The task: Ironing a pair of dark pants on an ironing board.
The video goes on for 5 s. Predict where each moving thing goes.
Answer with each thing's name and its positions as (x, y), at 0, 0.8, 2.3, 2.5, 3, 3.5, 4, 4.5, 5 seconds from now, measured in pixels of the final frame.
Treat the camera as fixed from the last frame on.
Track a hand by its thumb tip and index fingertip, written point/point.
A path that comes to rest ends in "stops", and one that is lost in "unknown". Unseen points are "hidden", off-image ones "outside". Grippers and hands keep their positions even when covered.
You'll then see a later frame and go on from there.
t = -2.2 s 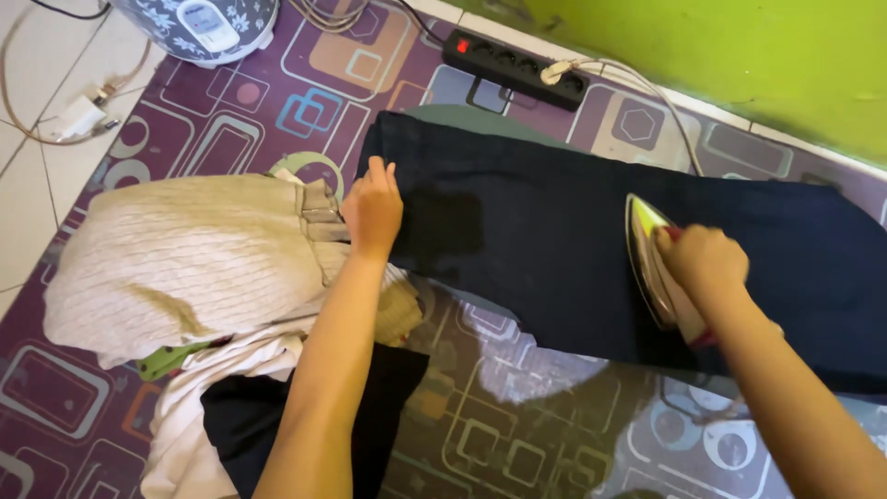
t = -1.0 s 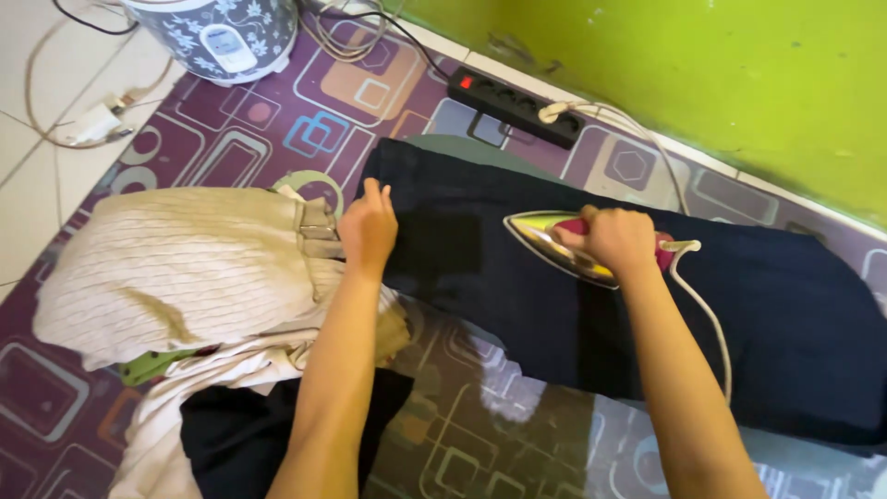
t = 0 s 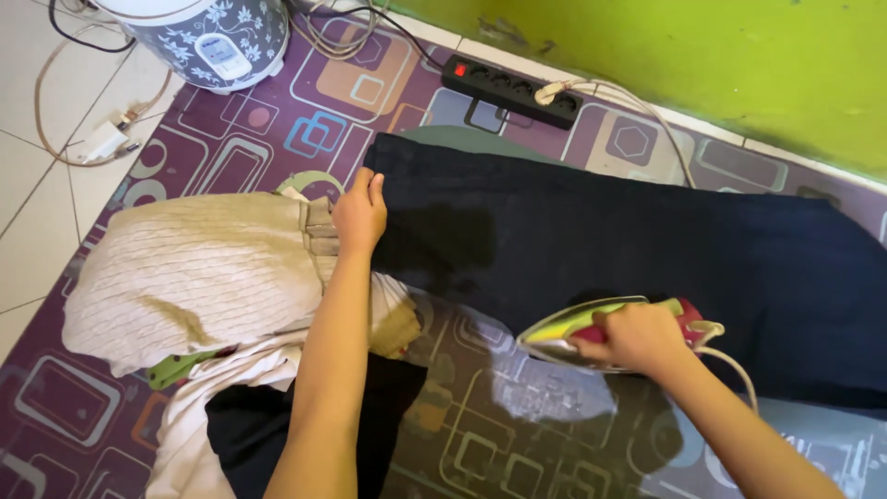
green and pink clothes iron: (613, 330) (516, 282) (599, 214) (526, 192) (510, 189) (620, 212) (517, 204) (650, 272) (658, 265)
dark navy pants: (610, 261) (603, 266) (587, 266) (578, 258) (600, 266) (589, 263) (604, 264) (590, 262) (585, 262)
right hand: (571, 351)/(606, 336) (484, 264)/(523, 262) (561, 186)/(598, 198) (495, 176)/(531, 179) (475, 176)/(511, 169) (584, 191)/(623, 197) (489, 181)/(529, 187) (625, 235)/(665, 252) (642, 234)/(684, 252)

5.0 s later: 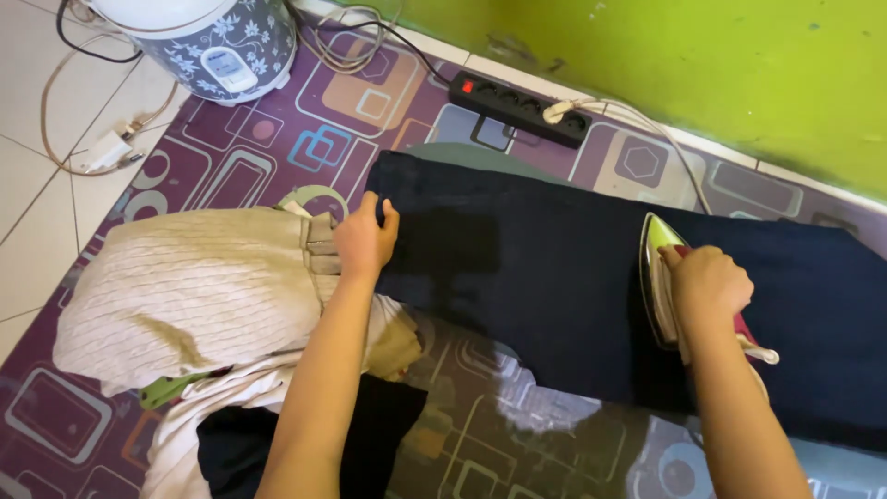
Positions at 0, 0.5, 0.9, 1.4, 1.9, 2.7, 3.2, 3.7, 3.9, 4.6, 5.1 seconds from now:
green and pink clothes iron: (679, 286) (671, 278) (699, 253) (758, 285) (804, 321) (712, 354) (624, 367) (626, 371) (657, 376) (740, 286) (748, 347)
dark navy pants: (603, 288) (629, 291) stops
left hand: (390, 202)/(379, 205) (453, 222)/(450, 184) (531, 283)/(539, 238) (531, 286)/(540, 241) (529, 282)/(540, 244) (529, 282)/(539, 244) (529, 280)/(538, 245) (523, 270)/(534, 242) (520, 268)/(529, 241) stops
right hand: (662, 254)/(706, 273) (646, 241)/(689, 256) (672, 209)/(706, 230) (734, 238)/(777, 260) (774, 265)/(818, 284) (662, 359)/(693, 339) (575, 382)/(611, 364) (577, 382)/(613, 369) (602, 376)/(643, 373) (682, 257)/(727, 266) (693, 328)/(732, 337)

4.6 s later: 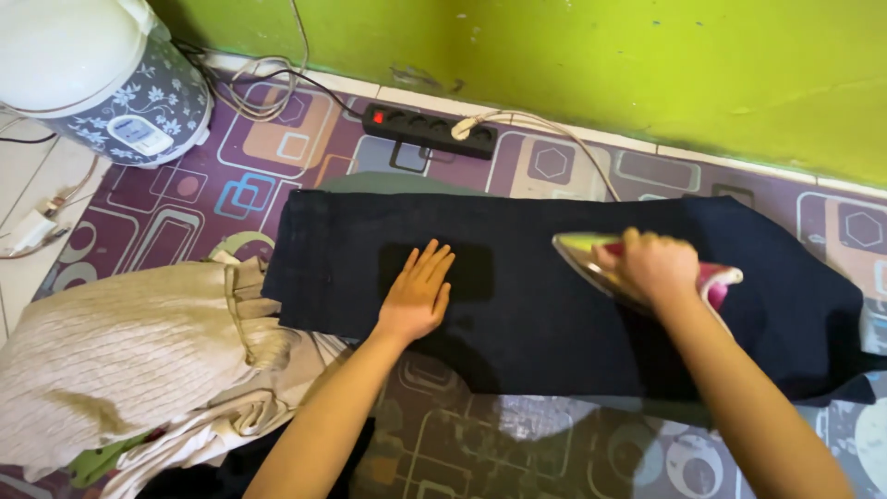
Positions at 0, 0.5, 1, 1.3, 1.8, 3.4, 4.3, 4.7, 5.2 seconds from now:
green and pink clothes iron: (638, 272) (654, 329) (721, 271) (709, 233) (784, 408) outside stops
dark navy pants: (547, 295) (547, 295) (547, 295) (547, 295) (547, 295) (570, 298) (526, 307) (529, 320) (512, 365)
left hand: (447, 286)/(450, 253) (445, 284)/(449, 253) (450, 286)/(451, 247) (452, 289)/(453, 248) (446, 289)/(448, 249) (313, 403)/(322, 384) (244, 375)/(243, 361) (222, 376)/(230, 366) (179, 380)/(198, 380)
right hand: (594, 252)/(635, 254) (613, 317)/(650, 320) (679, 256)/(723, 253) (668, 205)/(698, 214) (733, 378)/(762, 370) outside (718, 421)/(700, 393) (817, 404)/(802, 392) unknown

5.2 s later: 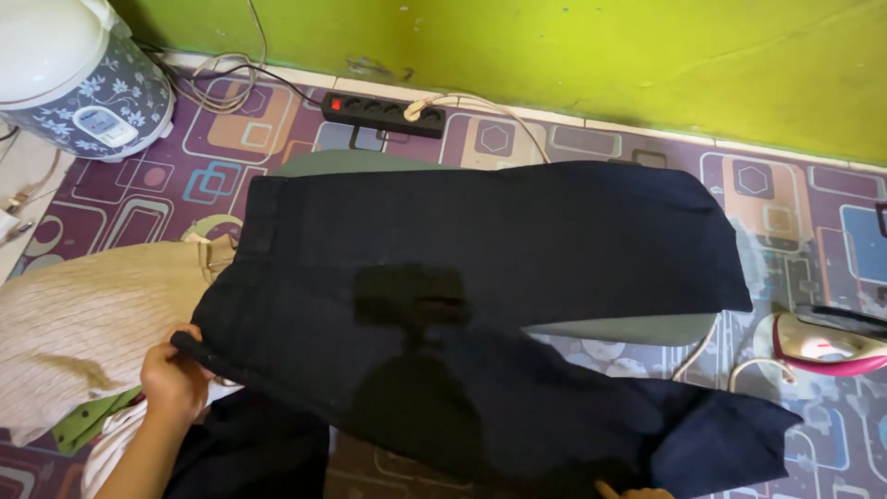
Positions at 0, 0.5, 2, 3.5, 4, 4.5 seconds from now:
dark navy pants: (478, 312) (472, 313) (480, 293) (427, 204) (428, 202) (440, 273)
left hand: (173, 341)/(191, 341) (242, 361)/(219, 346) (225, 256)/(226, 237) unknown

